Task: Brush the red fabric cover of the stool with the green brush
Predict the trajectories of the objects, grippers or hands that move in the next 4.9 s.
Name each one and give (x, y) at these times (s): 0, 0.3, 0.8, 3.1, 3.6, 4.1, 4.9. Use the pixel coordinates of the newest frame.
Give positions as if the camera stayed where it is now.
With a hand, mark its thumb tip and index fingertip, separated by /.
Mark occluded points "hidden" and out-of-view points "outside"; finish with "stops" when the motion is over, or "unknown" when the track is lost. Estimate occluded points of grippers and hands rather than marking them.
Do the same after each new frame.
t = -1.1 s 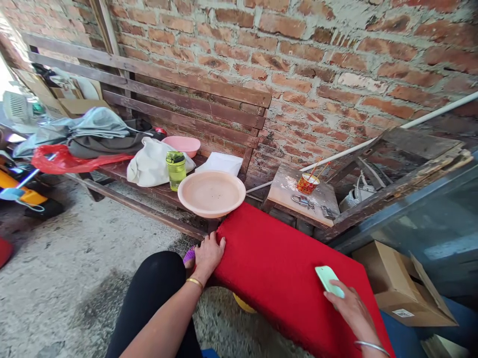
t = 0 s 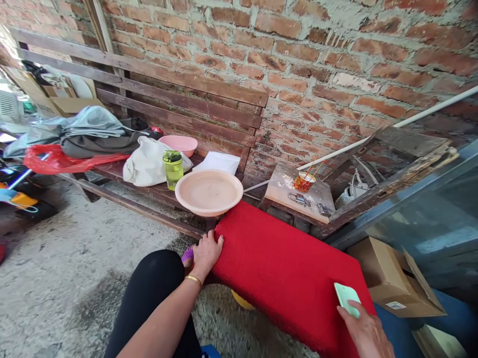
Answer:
mint green brush: (348, 299) (289, 270) (327, 295) (285, 296) (297, 308) (288, 297) hidden
right hand: (344, 300)/(350, 301) (289, 282)/(289, 273) (325, 303)/(326, 296) (272, 304)/(275, 291) (295, 322)/(298, 308) (284, 309)/(289, 297) unknown

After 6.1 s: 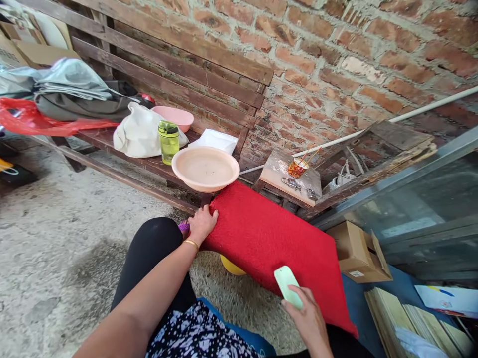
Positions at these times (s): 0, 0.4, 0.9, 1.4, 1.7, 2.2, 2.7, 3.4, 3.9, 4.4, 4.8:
mint green brush: (288, 286) (308, 291) (311, 291) (289, 281) (339, 312) (229, 244) (310, 288) (244, 248) (322, 288) (255, 238) (327, 278)
right hand: (286, 299)/(286, 288) (304, 302)/(305, 293) (308, 300)/(309, 293) (291, 292)/(290, 283) (333, 313)/(334, 309) (231, 259)/(230, 248) (305, 294)/(307, 289) (243, 261)/(242, 251) (316, 291)/(320, 288) (253, 248)/(253, 240) (319, 278)/(325, 279)

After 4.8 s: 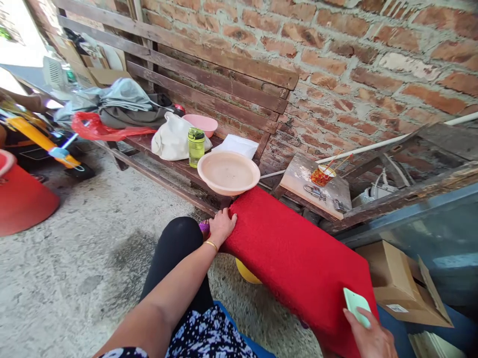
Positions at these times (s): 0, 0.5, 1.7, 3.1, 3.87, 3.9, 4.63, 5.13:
mint green brush: (358, 306) (235, 252) (305, 279) (330, 309) outside outside (348, 323) (280, 243)
left hand: (235, 215)/(227, 211) (235, 214)/(228, 211) (235, 214)/(227, 211) (232, 211)/(223, 208) (233, 211)/(223, 209) (233, 211)/(223, 209) (232, 213)/(225, 210) (247, 214)/(247, 207)
right hand: (348, 304)/(355, 306) (237, 266)/(234, 256) (304, 290)/(303, 280) (330, 327)/(327, 312) outside/(379, 353) outside (342, 331)/(342, 320) (284, 256)/(281, 248)

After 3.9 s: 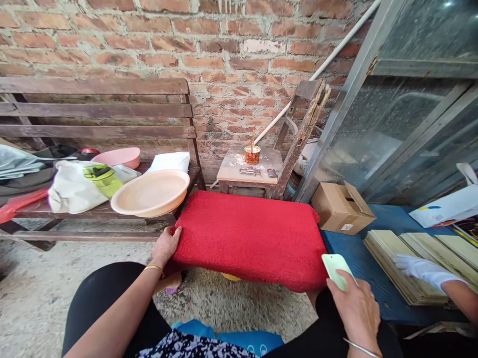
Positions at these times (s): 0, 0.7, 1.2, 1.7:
mint green brush: (338, 271) (301, 262) (231, 229) (301, 234)
left hand: (180, 226)/(173, 228) (180, 227)/(175, 229) (197, 221)/(197, 215) (201, 223)/(202, 216)
right hand: (332, 276)/(337, 270) (296, 271)/(299, 262) (236, 239)/(233, 234) (296, 240)/(298, 237)

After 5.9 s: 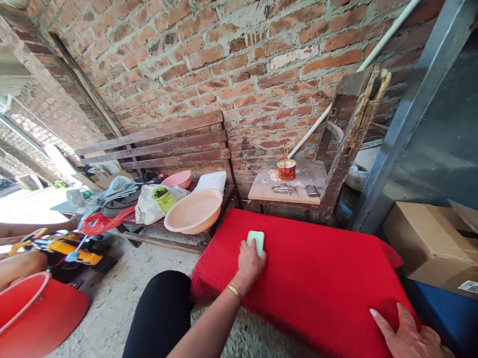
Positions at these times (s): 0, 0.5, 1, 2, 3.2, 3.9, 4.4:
mint green brush: (255, 243) (252, 245) (295, 269) (312, 308) (258, 264) (277, 254) (288, 241)
left hand: (262, 254)/(255, 242) (255, 256)/(251, 244) (300, 289)/(291, 263) (317, 342)/(306, 297) (261, 276)/(257, 259) (282, 267)/(275, 250) (294, 252)/(287, 239)

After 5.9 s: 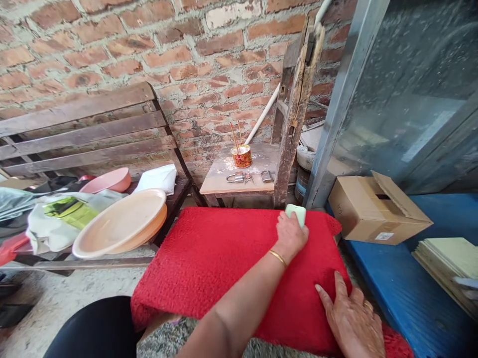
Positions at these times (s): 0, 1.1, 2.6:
mint green brush: (295, 217) (262, 237) (237, 268)
left hand: (305, 228)/(294, 217) (267, 248)/(260, 235) (240, 285)/(237, 262)
right hand: (322, 286)/(339, 275) (354, 276)/(348, 273) unknown

